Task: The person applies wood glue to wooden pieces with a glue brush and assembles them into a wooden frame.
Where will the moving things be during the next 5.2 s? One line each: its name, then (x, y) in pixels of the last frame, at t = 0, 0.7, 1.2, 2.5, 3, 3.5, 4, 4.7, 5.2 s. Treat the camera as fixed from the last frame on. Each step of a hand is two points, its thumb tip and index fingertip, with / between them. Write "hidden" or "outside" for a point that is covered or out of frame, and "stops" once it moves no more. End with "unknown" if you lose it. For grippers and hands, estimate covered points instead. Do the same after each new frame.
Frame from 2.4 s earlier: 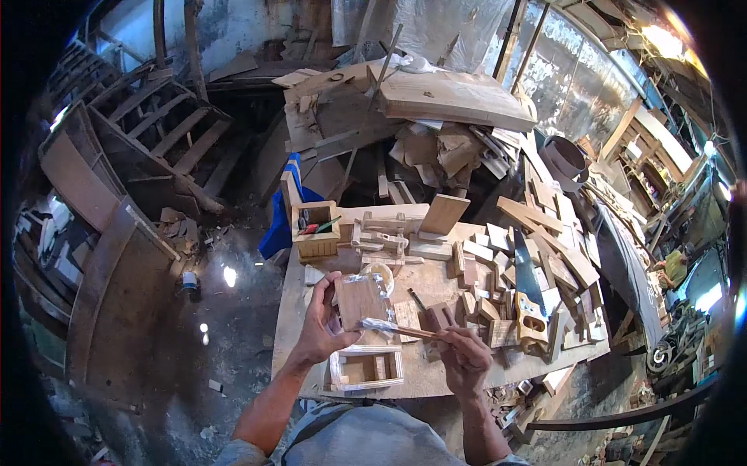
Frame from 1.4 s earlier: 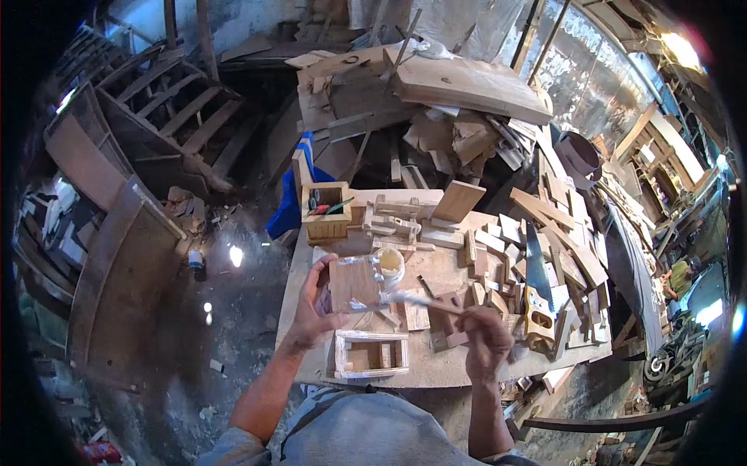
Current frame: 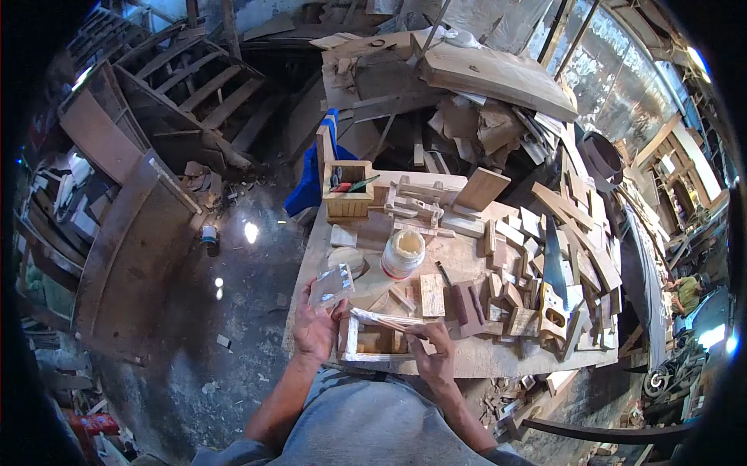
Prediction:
wooden glue brush: (388, 324) (385, 327) (383, 333) (392, 331) (414, 340) (397, 378) (439, 250) (428, 234) (428, 234)
square wooden panel: (331, 287) (331, 286) (329, 287) (332, 286) (331, 284) (333, 283) (336, 296) (370, 305) (366, 340)
left hand: (310, 308)/(316, 277) (312, 306)/(317, 277) (313, 309)/(316, 277) (316, 308)/(318, 276) (315, 307)/(316, 274) (317, 306)/(318, 273) (323, 335)/(317, 262) (354, 351)/(355, 278) (352, 376)/(346, 305)
right hand: (415, 338)/(416, 330) (412, 347)/(413, 342) (408, 353)/(410, 346) (409, 357)/(411, 354) (434, 362)/(427, 362) (425, 388)/(419, 390) (462, 255)/(462, 252) (368, 345)/(394, 268) (375, 368)/(368, 315)

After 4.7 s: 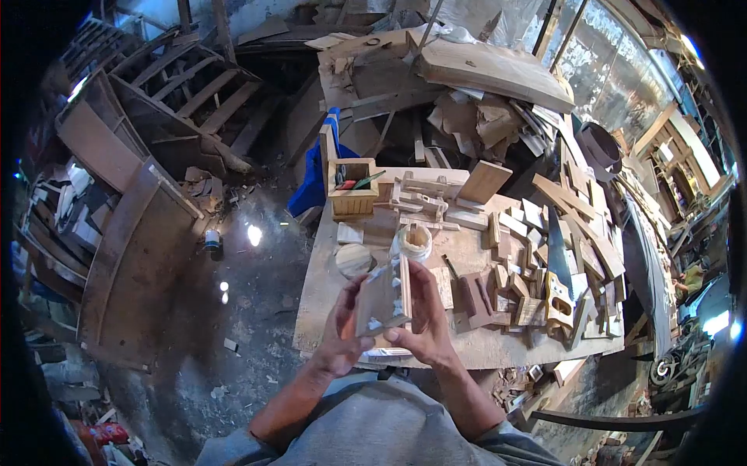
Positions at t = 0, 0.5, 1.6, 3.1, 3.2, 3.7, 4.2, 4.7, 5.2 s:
square wooden panel: (383, 298) (379, 334) stops
left hand: (370, 344)/(366, 272) (366, 371)/(357, 300) (366, 369)/(361, 299) (364, 366)/(362, 301) (363, 366)/(362, 301) (364, 364)/(363, 301) (367, 365)/(365, 303) (365, 363)/(360, 300) (373, 367)/(362, 294)
right hand: (383, 337)/(404, 261) (388, 362)/(379, 309) (385, 365)/(375, 307) (388, 364)/(380, 312) (388, 363)/(379, 312) (389, 363)/(379, 312) (390, 361)/(380, 312) (391, 363)/(380, 313) (399, 363)/(392, 302)

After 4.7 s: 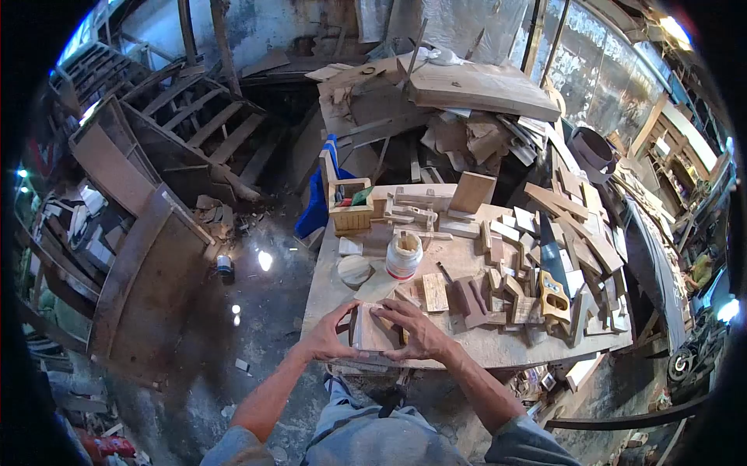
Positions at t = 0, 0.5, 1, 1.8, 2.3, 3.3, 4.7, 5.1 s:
left hand: (363, 357)/(358, 301) (370, 359)/(359, 294) (370, 362)/(358, 294) (377, 362)/(355, 320) (369, 379)/(352, 349) (366, 371)/(346, 346) (369, 358)/(362, 291) (368, 359)/(358, 287)
right hand: (388, 357)/(375, 309) (395, 357)/(386, 300) (395, 359)/(386, 302) (397, 358)/(386, 301) (396, 358)/(387, 301) (394, 357)/(388, 299) (394, 357)/(388, 298) (395, 359)/(396, 299)

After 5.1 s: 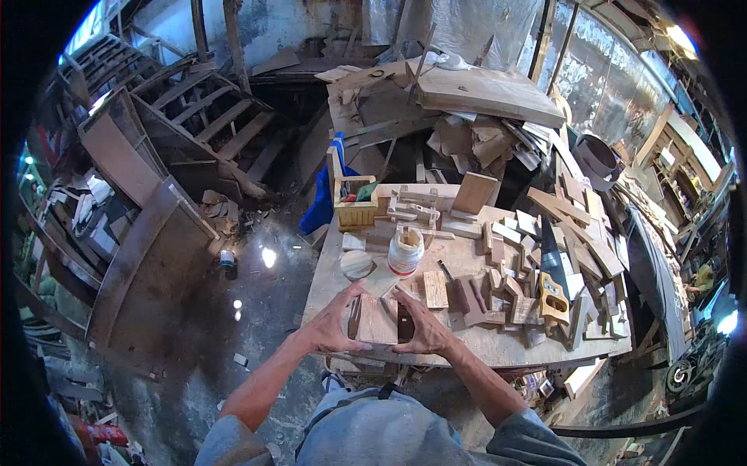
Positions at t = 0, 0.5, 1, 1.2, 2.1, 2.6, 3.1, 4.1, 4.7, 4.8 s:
square wooden panel: (377, 319) (376, 320) (375, 319) (375, 319) (369, 339) (352, 346) (353, 339) (347, 327) (385, 338) (376, 331)
wooden box frame with curved sides: (383, 326) (381, 326) (384, 324) (385, 322) (377, 326) (373, 316) (371, 308) (382, 327) (406, 306) (402, 298)
left hand: (366, 350)/(360, 279) (365, 351)/(356, 279) (364, 351)/(358, 281) (362, 331)/(334, 286) (376, 350)/(322, 299) (383, 360)/(310, 307) (381, 347)/(322, 296) (363, 360)/(342, 331) (376, 354)/(328, 275) (381, 337)/(333, 283)
right hand: (393, 352)/(397, 292) (384, 350)/(383, 287) (390, 335)/(395, 277) (396, 340)/(402, 275) (403, 366)/(425, 303) (394, 361)/(387, 315) (393, 350)/(421, 296) (445, 334)/(433, 319) (450, 319)/(430, 302) (444, 318)/(429, 297)

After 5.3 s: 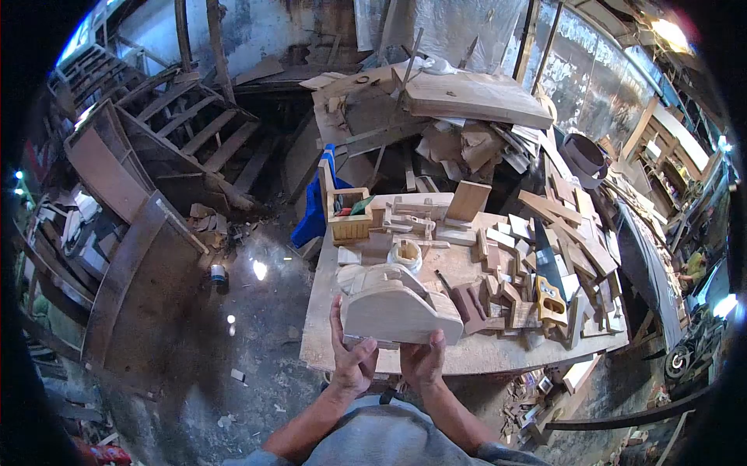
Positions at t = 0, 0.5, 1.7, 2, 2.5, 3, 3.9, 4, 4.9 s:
square wooden panel: (373, 343) (377, 344) (393, 339) (387, 348) (382, 358) hidden hidden hidden hidden
wooden box frame with curved sides: (397, 308) (401, 308) (410, 307) (405, 314) (399, 316) (397, 337) (390, 332) (389, 332) (375, 325)
left hand: (373, 348)/(339, 298) (377, 349)/(347, 299) (383, 351)/(334, 322) (378, 351)/(342, 314) (368, 360)/(326, 309) (381, 377)/(339, 307) (378, 374)/(333, 304) (378, 374)/(333, 303) (345, 355)/(325, 306)
right hand: (436, 333)/(428, 306) (437, 334)/(429, 307) (460, 324)/(429, 300) (454, 331)/(425, 305) (450, 340)/(425, 311) (420, 389)/(431, 284) (409, 372)/(411, 285) (410, 371)/(411, 286) (386, 359)/(403, 281)

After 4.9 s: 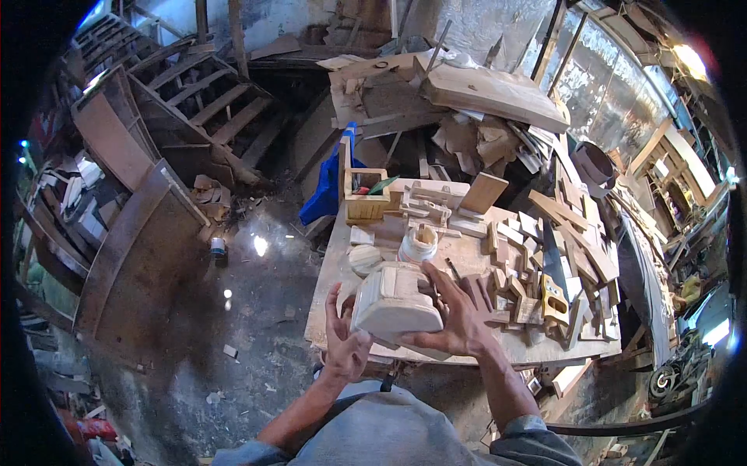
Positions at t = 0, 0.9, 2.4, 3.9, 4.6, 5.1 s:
wooden box frame with curved sides: (396, 305) (366, 313) (349, 323) (362, 323) stops
thin flat wooden piece: hidden hidden (384, 279) (426, 304) (407, 334) (406, 333)
left hand: (365, 335)/(343, 283) (317, 312)/(331, 302) (322, 311)/(316, 306) (339, 316)/(316, 300) stops
right hand: (406, 341)/(426, 263) (365, 346)/(394, 276) (354, 347)/(357, 287) (418, 323)/(435, 300) (401, 356)/(413, 307) (392, 364)/(411, 306)

